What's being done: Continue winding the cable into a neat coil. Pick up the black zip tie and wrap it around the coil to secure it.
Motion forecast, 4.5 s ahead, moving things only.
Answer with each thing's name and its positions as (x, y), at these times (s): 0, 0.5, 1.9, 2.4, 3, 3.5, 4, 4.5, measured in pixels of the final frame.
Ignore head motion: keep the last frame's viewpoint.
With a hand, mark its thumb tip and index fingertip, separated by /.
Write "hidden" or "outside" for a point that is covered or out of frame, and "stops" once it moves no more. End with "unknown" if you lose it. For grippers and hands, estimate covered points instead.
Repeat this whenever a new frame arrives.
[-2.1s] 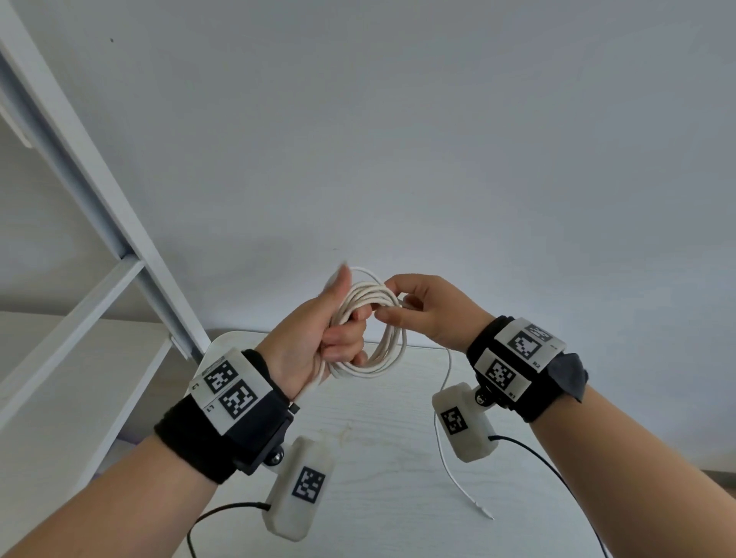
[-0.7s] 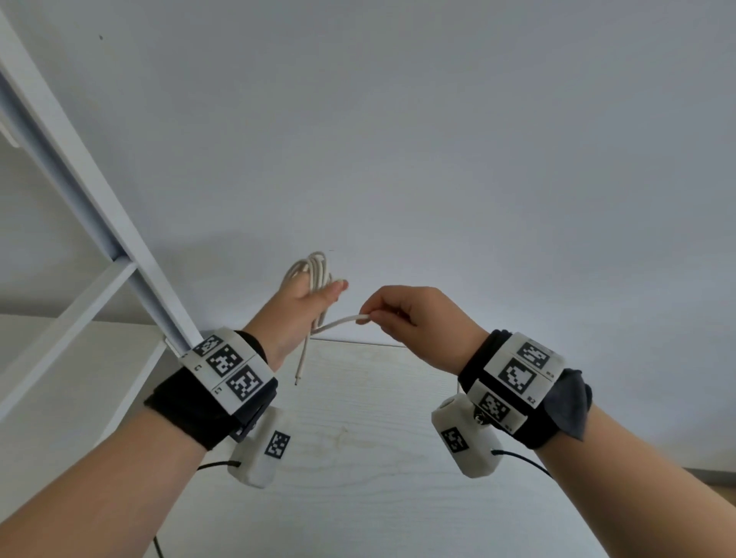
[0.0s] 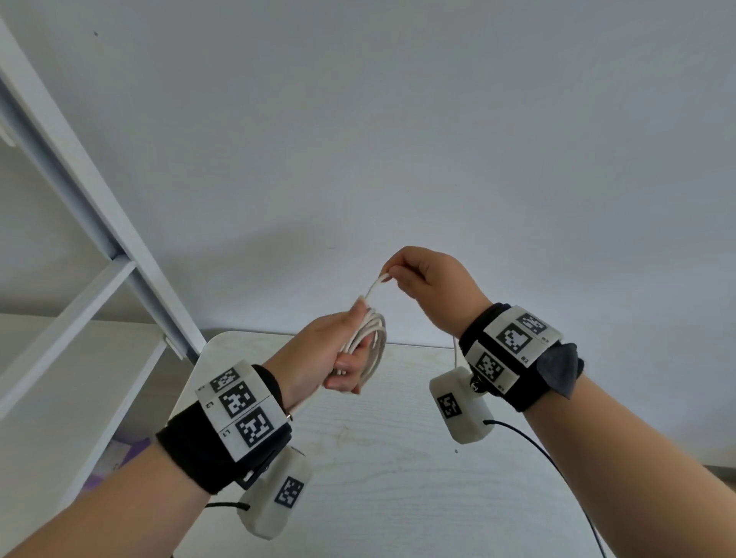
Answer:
white coiled cable: (365, 343) (333, 291) (365, 365) (357, 391) (348, 381) (356, 377) (351, 379) (284, 379)
left hand: (367, 293)/(367, 346) (300, 232)/(325, 272) (348, 267)/(367, 345) (368, 299)/(350, 392) (370, 281)/(358, 350) (352, 302)/(352, 319) (349, 339)/(340, 354) (276, 345)/(270, 347)
right hand: (393, 268)/(383, 281) (393, 319)/(390, 340) (340, 322)/(356, 329) (362, 323)/(381, 308) (349, 323)/(337, 320) (356, 316)/(348, 327) (366, 325)/(352, 344) (357, 334)/(343, 339)

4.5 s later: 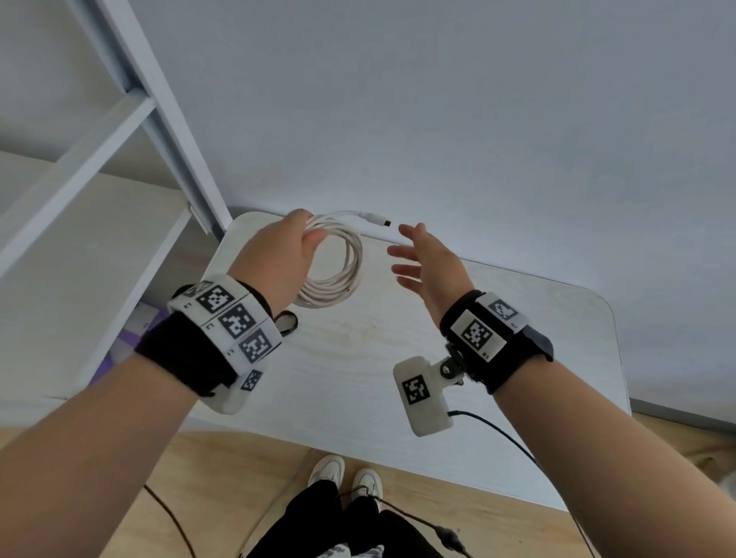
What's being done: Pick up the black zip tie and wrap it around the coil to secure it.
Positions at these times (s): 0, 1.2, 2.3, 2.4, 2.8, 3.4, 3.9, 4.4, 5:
white coiled cable: (329, 262) (222, 314) (467, 253) (478, 249) (496, 234) (456, 207) (435, 212) (440, 235) (437, 238)
black cable tie strap: (286, 322) (272, 310) (558, 158) (596, 159) (661, 132) (560, 164) (549, 170) (526, 206) (512, 213)
left hand: (325, 222)/(315, 225) (205, 281)/(206, 286) (489, 191)/(496, 140) (507, 185)/(507, 144) (519, 165)/(504, 183) (470, 152)/(460, 153) (450, 160)/(437, 155) (441, 183)/(440, 169) (449, 187)/(440, 181)
right hand: (417, 225)/(395, 230) (286, 310)/(283, 314) (464, 192)/(476, 178) (475, 195)/(494, 184) (480, 203)/(505, 180) (473, 221)/(457, 196) (484, 217)/(510, 198) (461, 253)/(441, 219) (442, 242)/(446, 224)

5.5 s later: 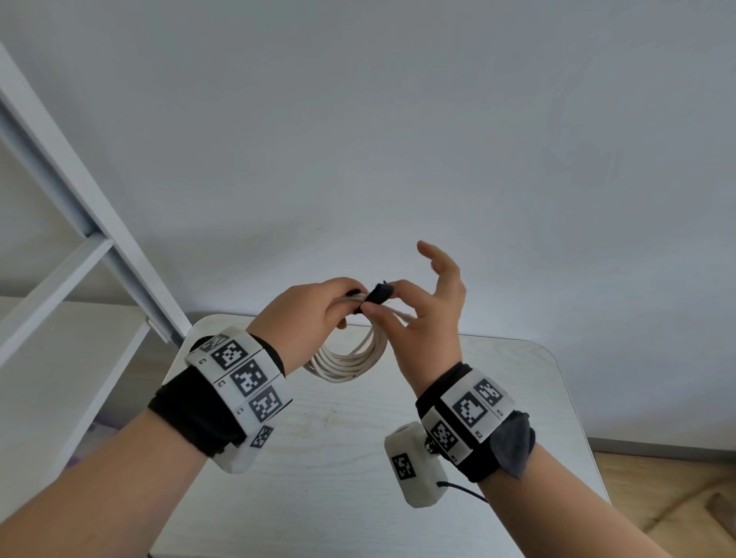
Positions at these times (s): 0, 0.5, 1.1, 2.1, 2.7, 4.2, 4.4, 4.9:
white coiled cable: (348, 343) (359, 347) (364, 344) (368, 349) (355, 339) (358, 412) stops
black cable tie strap: (375, 295) (382, 284) (386, 276) (383, 280) (362, 288) (368, 376) (364, 383) (360, 383)
left hand: (360, 291)/(373, 289) (367, 295)/(386, 308) (371, 269)/(391, 290) (379, 294)/(368, 299) (355, 280)/(347, 282) (367, 382)/(371, 369) (363, 385)/(365, 380) (357, 387)/(359, 383)
right hand: (362, 301)/(368, 298) (372, 285)/(381, 287) (377, 273)/(388, 276) (369, 274)/(373, 277) (355, 283)/(351, 276) (360, 380)/(364, 399) (356, 386)/(359, 402) (353, 386)/(357, 394)

